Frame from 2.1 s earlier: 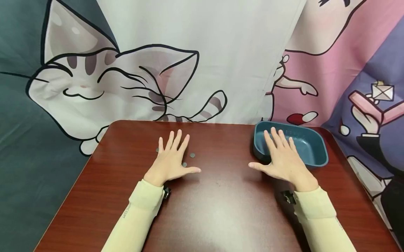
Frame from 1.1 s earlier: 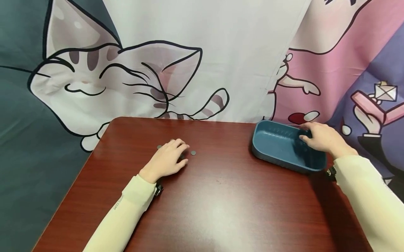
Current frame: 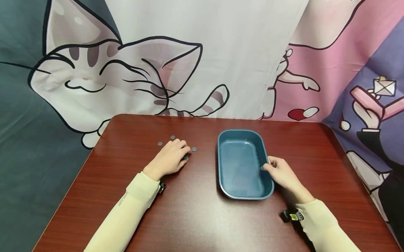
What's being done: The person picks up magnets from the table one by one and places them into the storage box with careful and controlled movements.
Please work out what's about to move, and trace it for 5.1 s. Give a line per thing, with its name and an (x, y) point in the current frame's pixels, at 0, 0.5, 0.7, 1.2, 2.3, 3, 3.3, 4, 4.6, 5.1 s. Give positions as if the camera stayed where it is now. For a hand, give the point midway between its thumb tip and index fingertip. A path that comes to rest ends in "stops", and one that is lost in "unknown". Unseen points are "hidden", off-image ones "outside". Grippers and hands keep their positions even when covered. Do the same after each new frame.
blue plastic storage box: (244, 165) (236, 168) stops
small round gray magnet: (186, 158) (186, 158) (187, 158) hidden hidden hidden hidden hidden (233, 185) (233, 185)
left hand: (186, 157) (186, 157) (186, 159) (186, 158) (222, 164) (235, 185) (238, 185) (238, 185) (228, 176) (209, 156)
right hand: (267, 170) (256, 171) (257, 161) (253, 164) (251, 166) stops

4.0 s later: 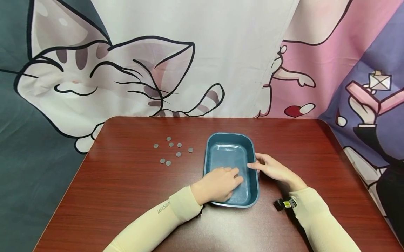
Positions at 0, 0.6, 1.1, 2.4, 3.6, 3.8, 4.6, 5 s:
left hand: (235, 186) (225, 177) (205, 157) (179, 156) (189, 165) (194, 163) (227, 173) (231, 176)

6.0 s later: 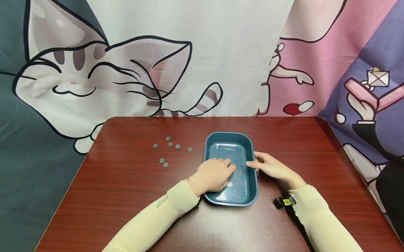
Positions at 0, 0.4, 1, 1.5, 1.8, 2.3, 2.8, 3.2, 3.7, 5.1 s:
left hand: (229, 174) (229, 175) (224, 171) (216, 168) (202, 162) (177, 160) (162, 161) (160, 162) (157, 166) (160, 168)

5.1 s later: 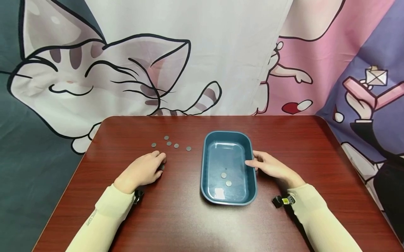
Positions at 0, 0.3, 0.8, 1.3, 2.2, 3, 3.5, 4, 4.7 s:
small round gray magnet: (162, 167) hidden hidden hidden hidden hidden hidden (219, 185) (219, 185)
left hand: (159, 168) (165, 168) (177, 171) (199, 175) (219, 184) (223, 185) (222, 184) (219, 181) (180, 171)

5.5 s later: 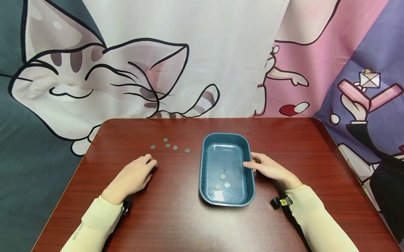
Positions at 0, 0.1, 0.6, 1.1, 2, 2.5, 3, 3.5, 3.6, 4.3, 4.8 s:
left hand: (152, 171) (151, 171) (154, 171) (173, 165) (208, 165) (217, 167) (219, 172) stops

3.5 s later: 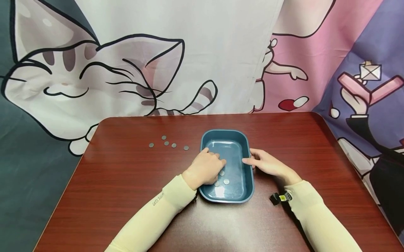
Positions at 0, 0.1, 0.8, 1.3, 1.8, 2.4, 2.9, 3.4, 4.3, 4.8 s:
left hand: (219, 170) (219, 170) (219, 170) (220, 169) (219, 161) (200, 141) (191, 147) (187, 150) (190, 154) (191, 153)

